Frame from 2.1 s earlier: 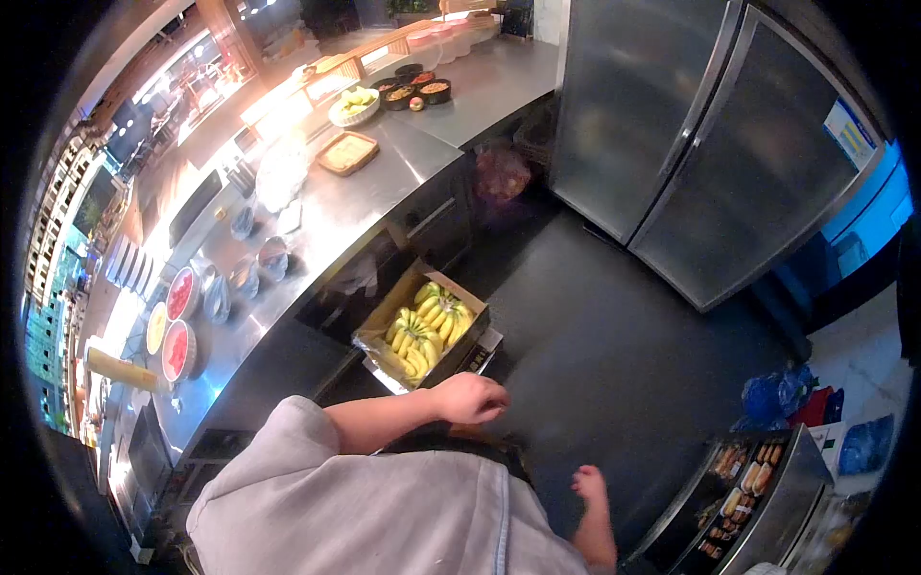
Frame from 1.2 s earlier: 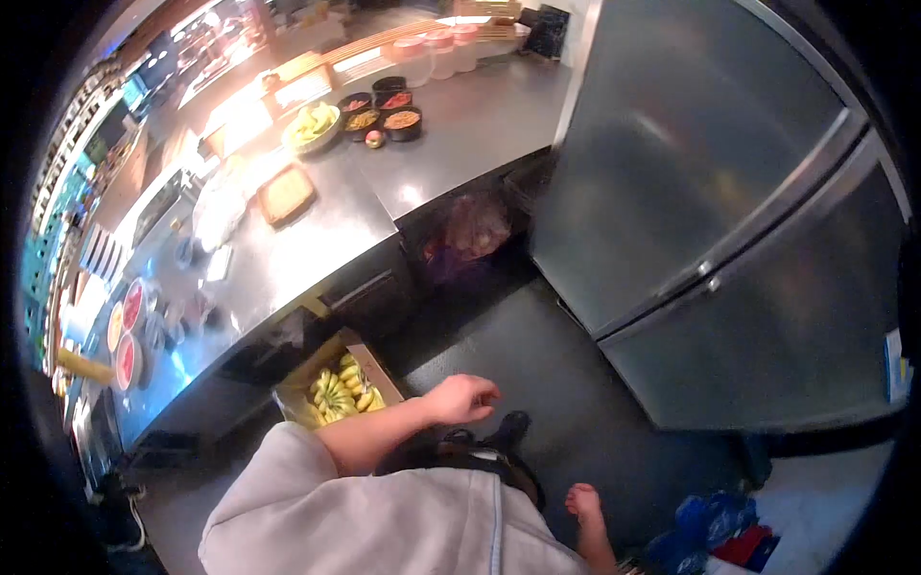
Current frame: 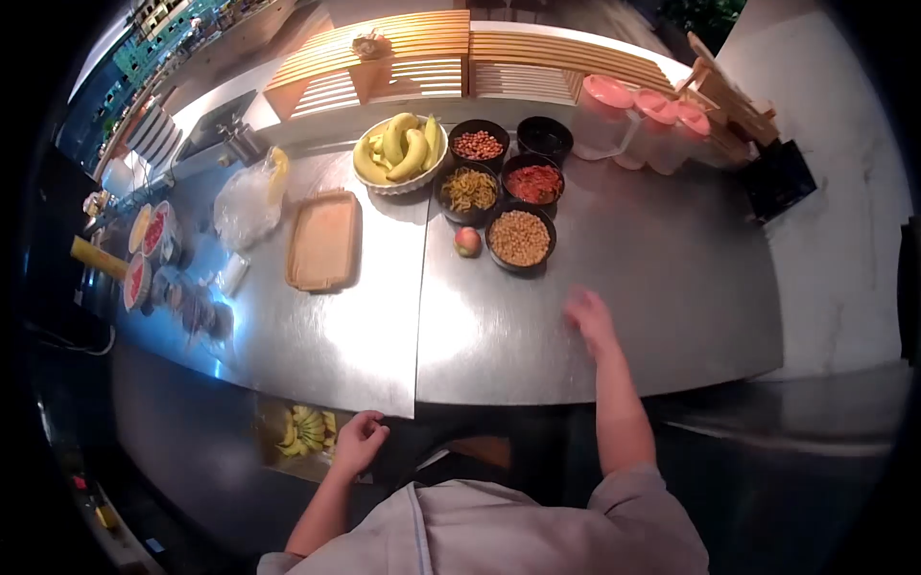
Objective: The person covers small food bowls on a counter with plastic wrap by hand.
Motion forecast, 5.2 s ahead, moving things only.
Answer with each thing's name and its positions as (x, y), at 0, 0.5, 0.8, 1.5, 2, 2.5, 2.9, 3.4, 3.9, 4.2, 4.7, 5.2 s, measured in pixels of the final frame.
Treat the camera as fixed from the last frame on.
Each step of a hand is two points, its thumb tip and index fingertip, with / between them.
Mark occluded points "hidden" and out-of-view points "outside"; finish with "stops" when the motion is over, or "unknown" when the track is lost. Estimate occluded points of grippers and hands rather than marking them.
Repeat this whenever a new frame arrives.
black bowl of red chili sauce: (532, 183) (533, 180) (557, 177) (513, 308) (415, 318) stops
black bowl of yellow-green pickles: (468, 191) (468, 191) (466, 193) (397, 248) (344, 351) (340, 331) stops
black bowl of dark food: (544, 139) (544, 139) (544, 139) (544, 139) (544, 139) (552, 143) (551, 150) (443, 207) (411, 251) (391, 249) stops
left hand: (387, 428)/(382, 417) (433, 279)/(430, 271) (448, 208)/(445, 217) (366, 269)/(371, 275) (331, 373)/(336, 375) (348, 384)/(348, 381) (352, 412)/(348, 405) (271, 336)/(272, 332) (204, 269)/(206, 268) (209, 269)/(212, 271) (182, 286)/(186, 281) (227, 239)/(234, 234)
right hand: (569, 302)/(571, 289) (544, 205)/(539, 207) (574, 201)/(570, 201) (551, 317)/(542, 307) (484, 271)/(486, 269) (564, 152)/(552, 159) (570, 158)/(567, 164) (474, 213)/(470, 213) (430, 255)/(434, 255) (280, 183)/(284, 180) (278, 202)/(280, 195) (270, 175)/(269, 174)

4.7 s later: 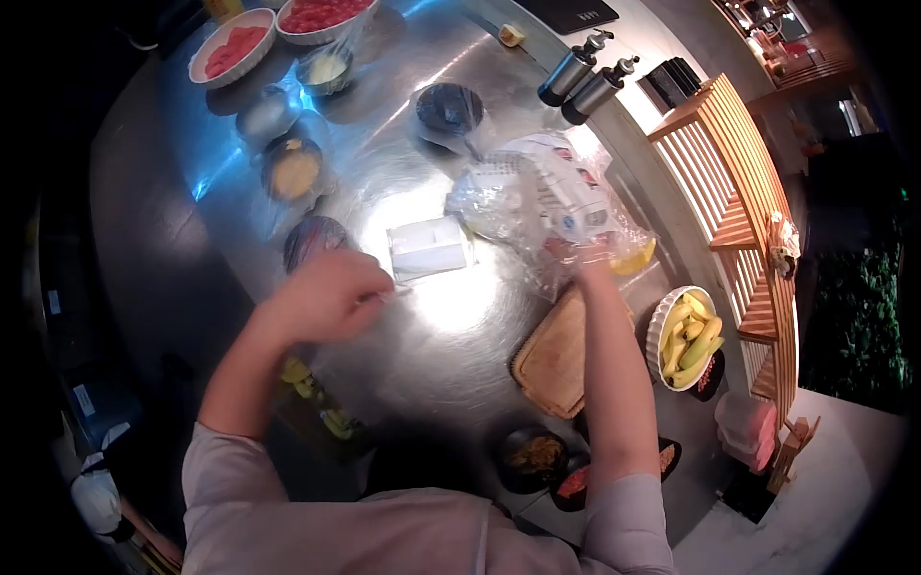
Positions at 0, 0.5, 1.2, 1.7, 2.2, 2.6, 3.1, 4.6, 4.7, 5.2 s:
clear plastic bowl cover: hidden (682, 403) outside outside outside outside outside outside (652, 570) (638, 557)
clear plastic bowl cover: hidden (529, 333) (494, 359) (459, 353) stops
left hand: (370, 296)/(383, 291) (544, 342)/(556, 341) (508, 389)/(509, 359) (530, 452)/(533, 443) (549, 466)/(551, 456) (542, 468)/(547, 457) (545, 470)/(553, 465) (613, 472)/(623, 437) (607, 475)/(618, 439) (577, 472)/(576, 451)
right hand: (558, 235)/(566, 224) (658, 331)/(656, 324) (604, 447)/(614, 433) (529, 457)/(544, 448) (556, 469)/(558, 459) (556, 463)/(572, 459) (557, 479)/(587, 455) (636, 505)/(646, 476) (625, 490)/(636, 461) (607, 483)/(612, 454)

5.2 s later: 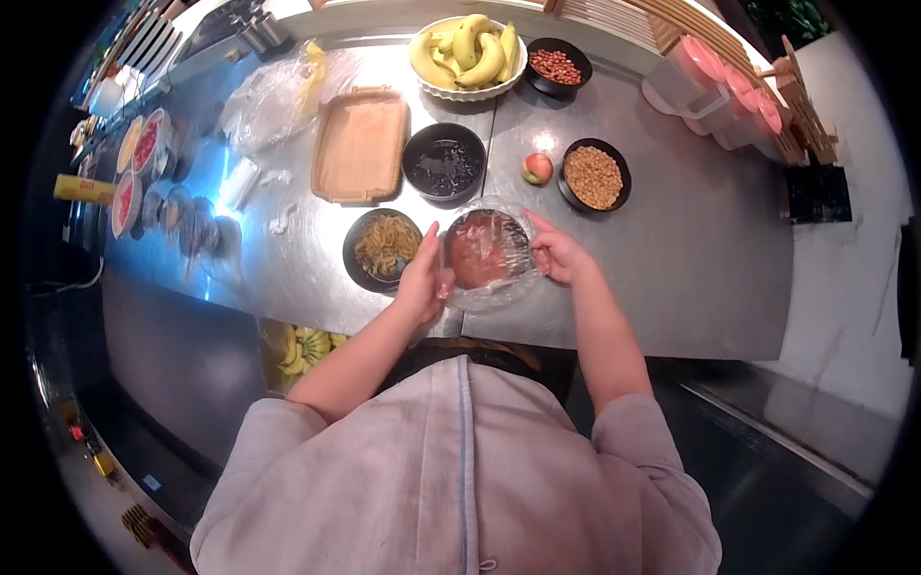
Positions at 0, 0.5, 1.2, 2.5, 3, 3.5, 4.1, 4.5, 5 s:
clear plastic bowl cover: (282, 220) (282, 220) (289, 224) (364, 253) (355, 254) (337, 246) (351, 245) (312, 241) (274, 194)
left hand: (433, 237)/(438, 224) (446, 269)/(450, 252) (287, 218)/(287, 219) (359, 248)/(361, 243) (360, 254)/(357, 249) (338, 243)/(339, 237) (341, 236)/(341, 236) (286, 219)/(290, 219) (183, 211)/(233, 147)
right hand: (532, 242)/(523, 212) (534, 258)/(525, 231) (523, 238)/(526, 219) (373, 238)/(381, 208) (355, 245)/(361, 214) (347, 242)/(355, 200) (372, 241)/(367, 221) (402, 245)/(358, 223) (451, 228)/(420, 126)

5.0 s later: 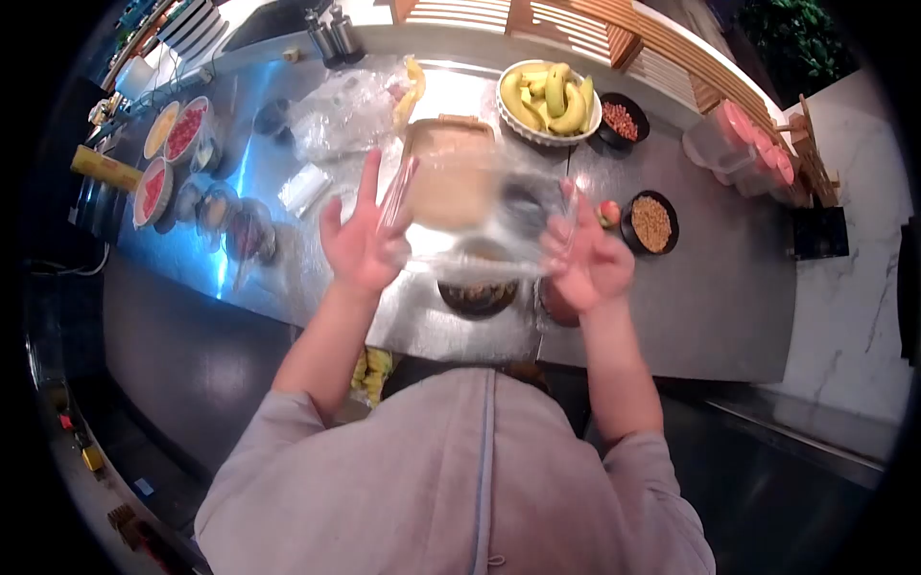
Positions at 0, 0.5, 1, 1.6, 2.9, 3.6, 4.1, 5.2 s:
black bowl of dark food: (530, 204) (530, 204) (530, 204) (530, 204) (530, 204) (530, 204) (535, 203) (558, 225)
clear plastic bowl cover: (478, 218) (476, 281) (476, 292) stops
clear plastic bowl cover: (345, 194) (345, 194) (345, 194) (353, 190) (531, 288) (544, 202) (533, 208) (560, 225)
left hand: (320, 209)/(374, 153) (405, 241)/(433, 233) (441, 280)/(449, 269) (336, 188)/(341, 185) (477, 291)/(475, 281) (479, 127)/(503, 134) (497, 188)/(505, 192) (495, 226)/(503, 207)
right hand: (634, 274)/(592, 185) (523, 271)/(525, 242) (518, 312)/(521, 312) (527, 344)/(528, 334) (577, 273)/(561, 257) (608, 187)/(609, 166) (572, 221)/(566, 197) (618, 341)/(625, 320)

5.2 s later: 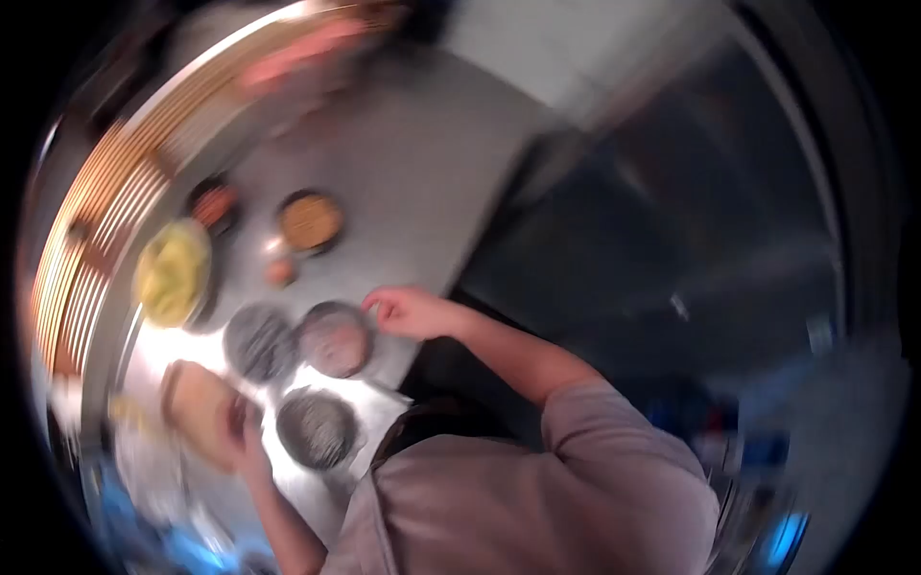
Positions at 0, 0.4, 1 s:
left hand: (249, 410)/(235, 393) (288, 410)/(275, 385) (522, 416)/(523, 399)
right hand: (387, 323)/(371, 306) (632, 337)/(634, 330) (662, 303)/(664, 302)

